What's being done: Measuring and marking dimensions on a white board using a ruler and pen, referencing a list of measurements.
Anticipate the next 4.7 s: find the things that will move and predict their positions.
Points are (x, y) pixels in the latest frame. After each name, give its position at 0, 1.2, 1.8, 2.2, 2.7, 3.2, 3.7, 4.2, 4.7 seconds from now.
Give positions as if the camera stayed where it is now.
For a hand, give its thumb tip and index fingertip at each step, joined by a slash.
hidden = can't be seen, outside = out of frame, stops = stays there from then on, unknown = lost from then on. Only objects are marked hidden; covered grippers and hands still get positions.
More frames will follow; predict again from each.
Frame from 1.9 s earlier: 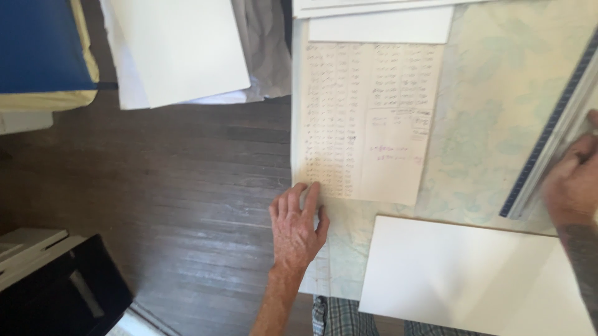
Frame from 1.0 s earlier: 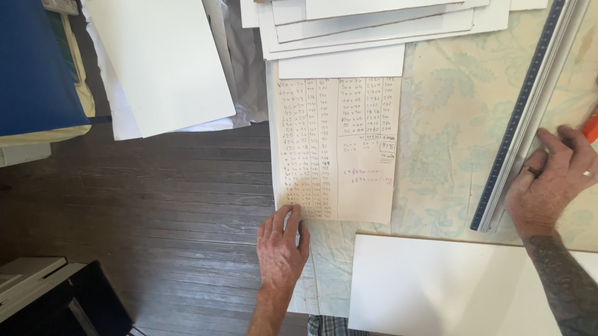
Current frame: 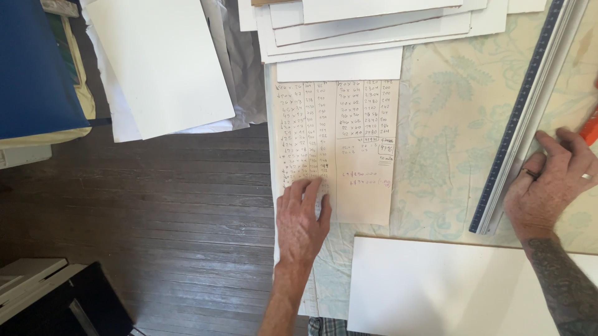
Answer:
left hand: (325, 195)/(320, 180) (342, 144)/(331, 96) (339, 144)/(332, 107) (339, 149)/(334, 112) (337, 161)/(334, 127) (336, 168)/(335, 136) (339, 176)/(336, 138) stops

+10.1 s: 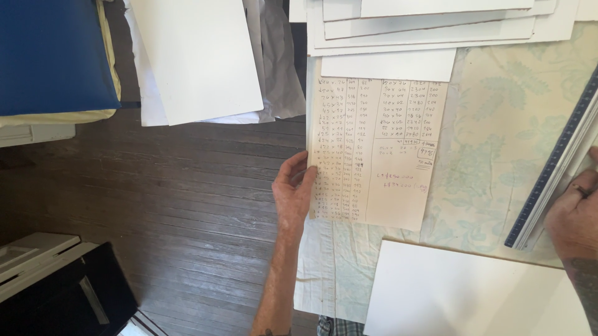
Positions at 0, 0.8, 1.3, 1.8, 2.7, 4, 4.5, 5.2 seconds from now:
long aluminium ruler with dark blue scale: (561, 157) (561, 157) (561, 157) (561, 157) (561, 157) outside outside outside
left hand: (314, 169)/(308, 155) (317, 168)/(307, 152) (318, 171)/(319, 153) (316, 177)/(319, 155) (546, 252)/(520, 217) (531, 218)/(502, 205) (398, 317)/(389, 308) (431, 289)/(430, 273)

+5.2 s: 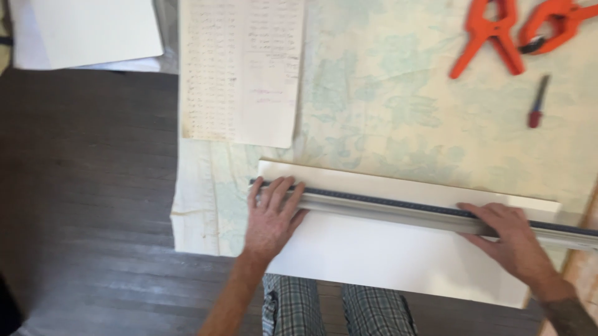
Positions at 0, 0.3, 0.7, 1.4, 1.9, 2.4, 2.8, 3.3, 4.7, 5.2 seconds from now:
long aluminium ruler with dark blue scale: (439, 217) (408, 199) (408, 191) (438, 191) (389, 199) (357, 175) (348, 174) (354, 165) (288, 146) (281, 145)
long rectangular white board: (397, 233) (397, 233) (397, 233) (373, 239) (366, 226) (357, 207) (344, 207) stops
left hand: (308, 207)/(303, 184) (308, 192)/(301, 171) (314, 191)/(303, 169) (333, 272)/(329, 266) (298, 265)/(299, 260) (290, 253)/(298, 256) (275, 233)/(264, 224) (281, 173)/(246, 147) (279, 172)/(255, 148) (280, 171)/(254, 148)
right hand: (464, 237)/(459, 206) (466, 219)/(463, 189) (470, 215)/(471, 188) (451, 210)/(443, 184) (398, 216)/(389, 185) (393, 198)/(387, 165) (394, 191)/(390, 161) (408, 190)/(408, 165) unknown

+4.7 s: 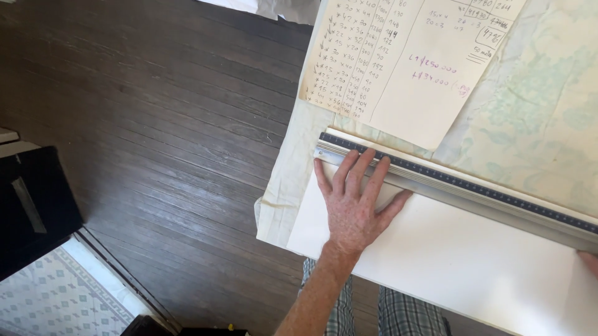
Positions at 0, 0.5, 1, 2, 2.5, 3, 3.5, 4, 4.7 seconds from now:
long aluminium ruler with dark blue scale: (505, 207) (499, 206) (528, 214) (577, 228) (557, 218) (548, 209) (547, 205) (545, 205) (540, 207)
blue pen with red end: hidden hidden hidden outside outside (496, 182) (495, 182) (492, 181) (539, 195)
left hand: (409, 193)/(391, 160) (412, 193)/(390, 159) (414, 193)/(381, 159) (412, 194)/(383, 168) (414, 185)/(384, 162) stops

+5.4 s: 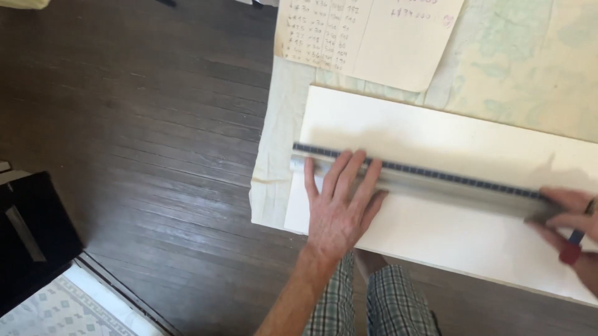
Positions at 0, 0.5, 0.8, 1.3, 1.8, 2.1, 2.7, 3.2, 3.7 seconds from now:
long aluminium ruler with dark blue scale: (491, 197) (454, 208) (449, 204) (483, 211) (503, 217) (526, 222) (510, 217) stops
blue pen with red end: (579, 233) (566, 240) (557, 244) (544, 250) (555, 250) (488, 197) (466, 196) stops
left hand: (384, 189)/(378, 160) (383, 196)/(369, 178) (385, 195)/(365, 178) (385, 201)/(358, 180) (382, 200)/(363, 185) stops

